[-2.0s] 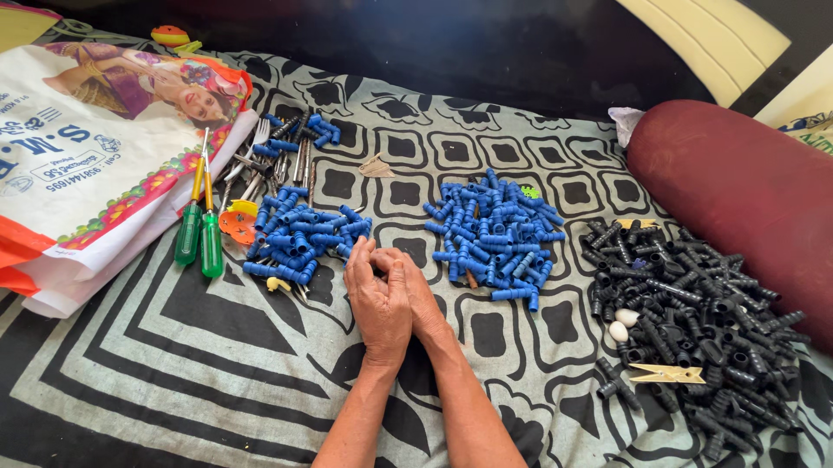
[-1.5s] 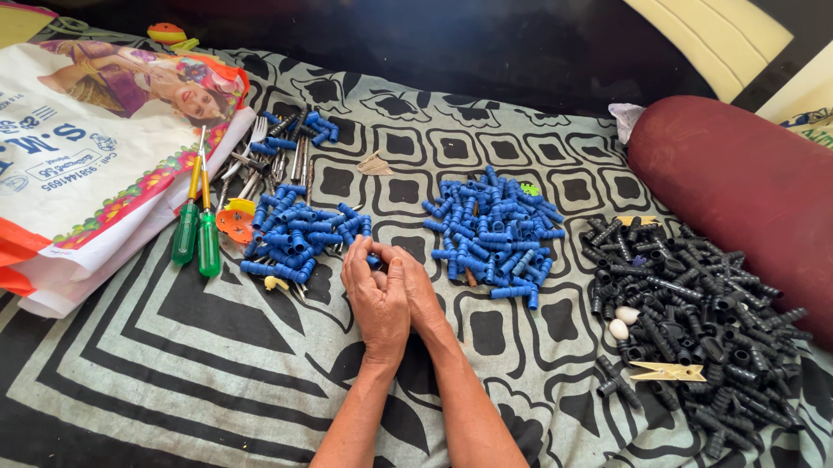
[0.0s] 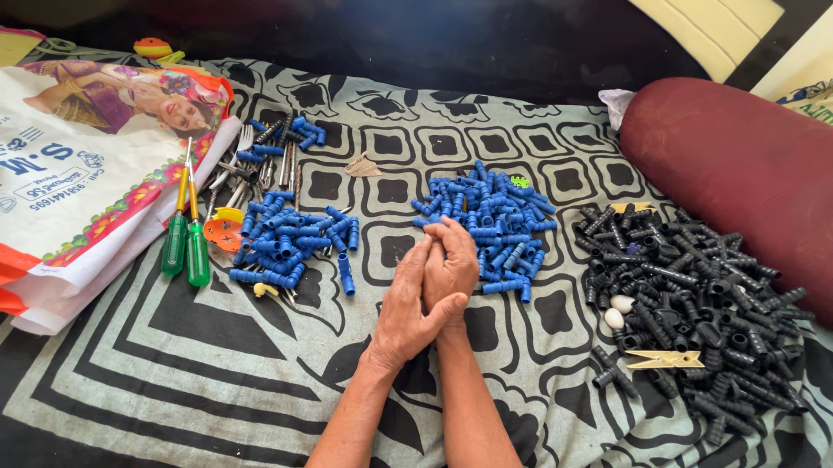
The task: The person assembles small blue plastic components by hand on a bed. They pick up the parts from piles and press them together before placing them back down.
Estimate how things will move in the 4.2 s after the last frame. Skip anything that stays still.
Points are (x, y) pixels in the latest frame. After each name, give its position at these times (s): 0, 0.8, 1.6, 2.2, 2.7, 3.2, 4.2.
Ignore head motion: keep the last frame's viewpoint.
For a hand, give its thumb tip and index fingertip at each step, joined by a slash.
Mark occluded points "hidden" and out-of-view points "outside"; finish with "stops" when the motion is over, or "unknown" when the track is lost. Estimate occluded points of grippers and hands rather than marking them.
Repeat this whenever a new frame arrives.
blue plastic elbow connector: (346, 273) (346, 273) (346, 273) (356, 268) (365, 263) (379, 249) hidden
left hand: (463, 300)/(424, 241) (460, 293)/(432, 247) (375, 263)/(364, 245) (366, 264)/(355, 246) (388, 262)/(363, 241) (393, 261)/(377, 239) (449, 281)/(427, 243)
right hand: (437, 237)/(429, 227) (429, 245)/(436, 235) (378, 258)/(371, 248) (362, 265)/(357, 253) (364, 268)/(362, 246) (389, 244)/(384, 239) (445, 238)/(444, 227)

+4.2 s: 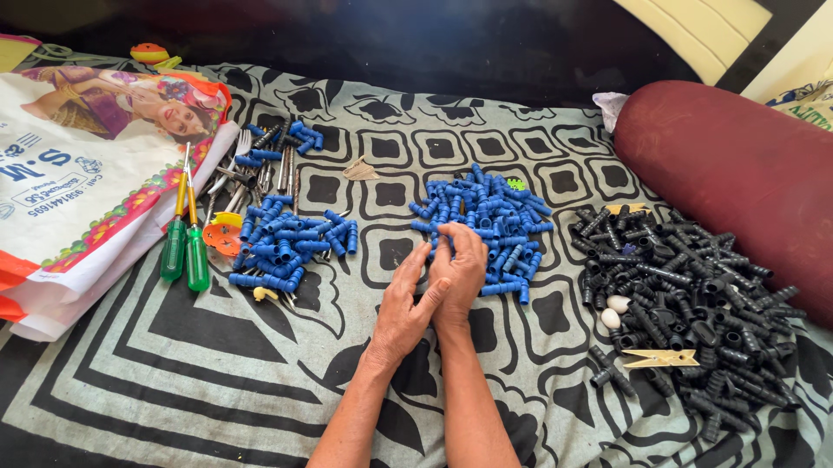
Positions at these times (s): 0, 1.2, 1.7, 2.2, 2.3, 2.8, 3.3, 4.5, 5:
blue plastic elbow connector: hidden hidden hidden hidden hidden (369, 274) (362, 250) (426, 225) hidden
left hand: (447, 282)/(425, 244) (408, 261)/(385, 239) (381, 251)/(374, 249) (372, 234)/(354, 209) (373, 244)/(360, 230) (369, 291)/(349, 238) (348, 254)/(345, 235) (410, 285)/(418, 233) (404, 272)/(403, 230)
right hand: (443, 239)/(442, 228) (382, 251)/(382, 235) (374, 264)/(374, 241) (383, 262)/(377, 240) (384, 261)/(381, 240) (380, 271)/(373, 243) (377, 256)/(371, 246) (425, 237)/(432, 231) (470, 249)/(465, 233)

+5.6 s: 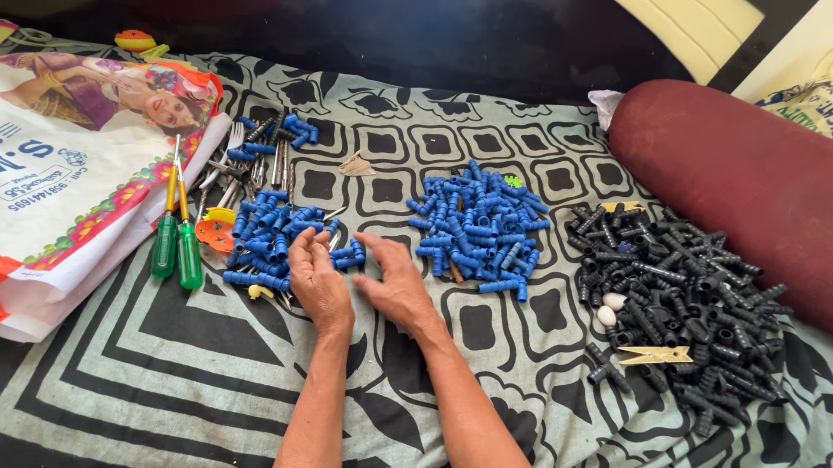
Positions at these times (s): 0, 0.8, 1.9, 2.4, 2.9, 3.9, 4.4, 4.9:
blue plastic elbow connector: (354, 256) (357, 264) (423, 236) hidden hidden hidden hidden hidden
blue plastic elbow connector: (338, 255) (338, 255) (338, 255) (338, 255) (338, 255) (359, 254) hidden hidden
left hand: (315, 244)/(315, 229) (327, 239)/(329, 226) (420, 263)/(416, 233) (469, 288)/(449, 239) (457, 283)/(434, 235) (369, 260)/(358, 230) (411, 259)/(411, 225) (440, 279)/(431, 243)
right hand: (357, 282)/(358, 237) (352, 283)/(351, 258) (415, 247)/(417, 217) (460, 238)/(483, 221) (442, 234)/(452, 216) (369, 262)/(365, 249) (420, 236)/(417, 223) (476, 231)/(478, 224)

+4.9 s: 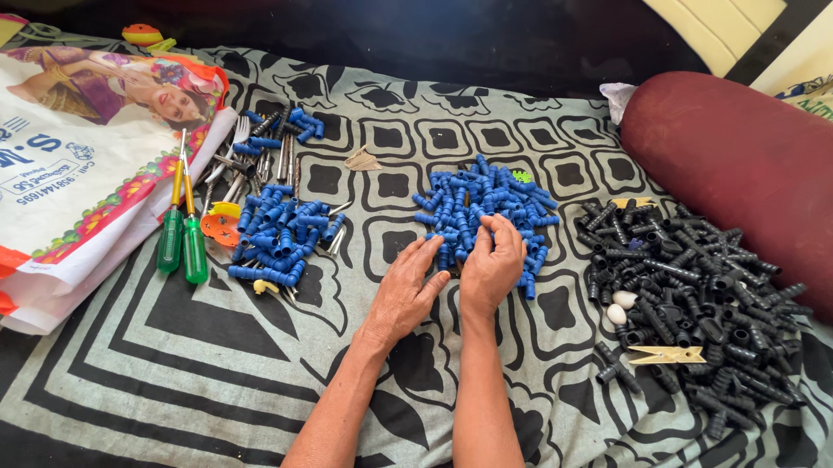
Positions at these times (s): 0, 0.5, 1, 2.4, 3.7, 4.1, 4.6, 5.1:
blue plastic elbow connector: hidden hidden hidden hidden (371, 229) (394, 215) hidden hidden
left hand: (446, 276)/(438, 239) (436, 270)/(427, 235) (378, 278)/(375, 252) (312, 256)/(285, 229) (397, 231)/(360, 199) (403, 223)/(394, 207) (447, 237)/(439, 215) (409, 220)/(422, 212)
right hand: (484, 228)/(485, 220) (479, 224)/(482, 212) (388, 265)/(383, 254) (319, 262)/(314, 226) (366, 245)/(361, 199) (391, 221)/(388, 204) (462, 193)/(466, 185) (475, 193)/(473, 183)

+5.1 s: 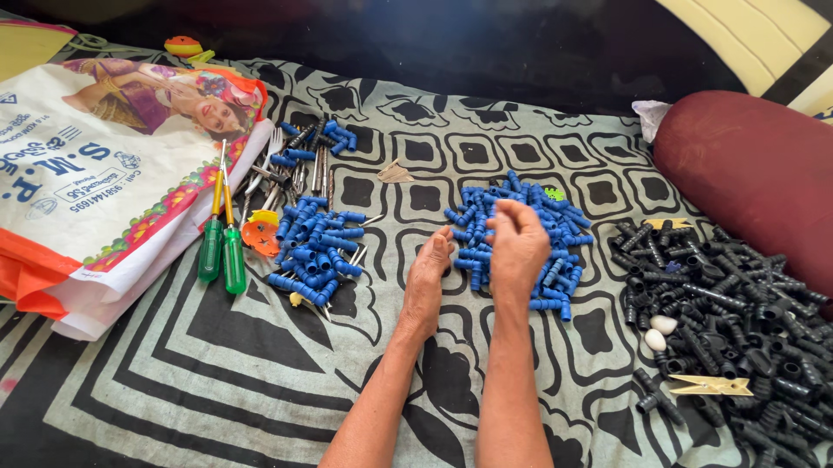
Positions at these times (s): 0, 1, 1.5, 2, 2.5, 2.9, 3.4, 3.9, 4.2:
blue plastic elbow connector: hidden hidden (390, 236) (444, 228) (504, 227) hidden hidden hidden hidden
left hand: (437, 237)/(448, 228) (391, 239)/(373, 224) (400, 231)/(385, 217) (427, 233)/(424, 216) (477, 257)/(469, 231) (447, 237)/(442, 223) (381, 237)/(362, 218) (378, 246)/(355, 220) (386, 246)/(361, 220)
right hand: (504, 211)/(502, 201) (371, 256)/(368, 246) (397, 232)/(390, 227) (444, 231)/(438, 220) (506, 227)/(501, 213) (484, 217)/(479, 207) (370, 246)/(357, 244) (353, 258)/(327, 246) (358, 261)/(344, 257)

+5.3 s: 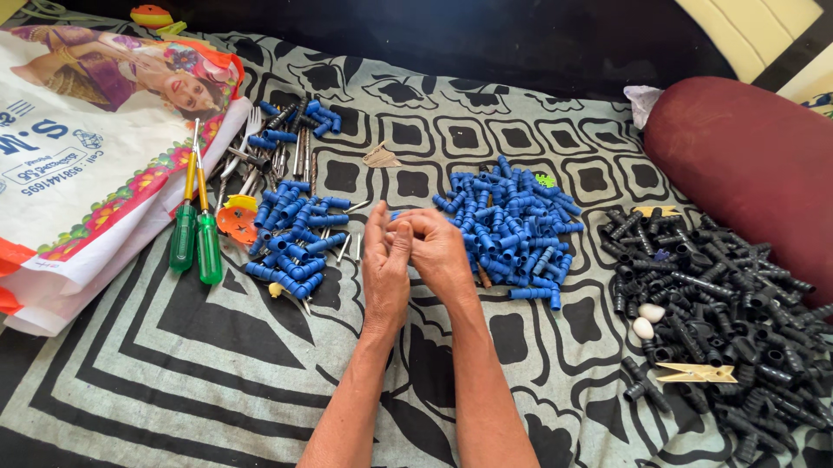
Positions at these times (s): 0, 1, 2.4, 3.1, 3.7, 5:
blue plastic elbow connector: (400, 214) (482, 222) hidden hidden hidden hidden
blue plastic elbow connector: hidden hidden hidden (364, 235) (393, 215) hidden
left hand: (401, 225)/(379, 203) (457, 238)/(451, 220) (345, 229)/(321, 207) (344, 227)/(340, 214) (391, 240)/(387, 217) (451, 271)/(451, 217)
right hand: (393, 235)/(391, 228) (489, 211)/(491, 206) (289, 301)/(278, 256) (361, 246)/(359, 227) (392, 219)/(387, 199) (484, 198)/(483, 190)

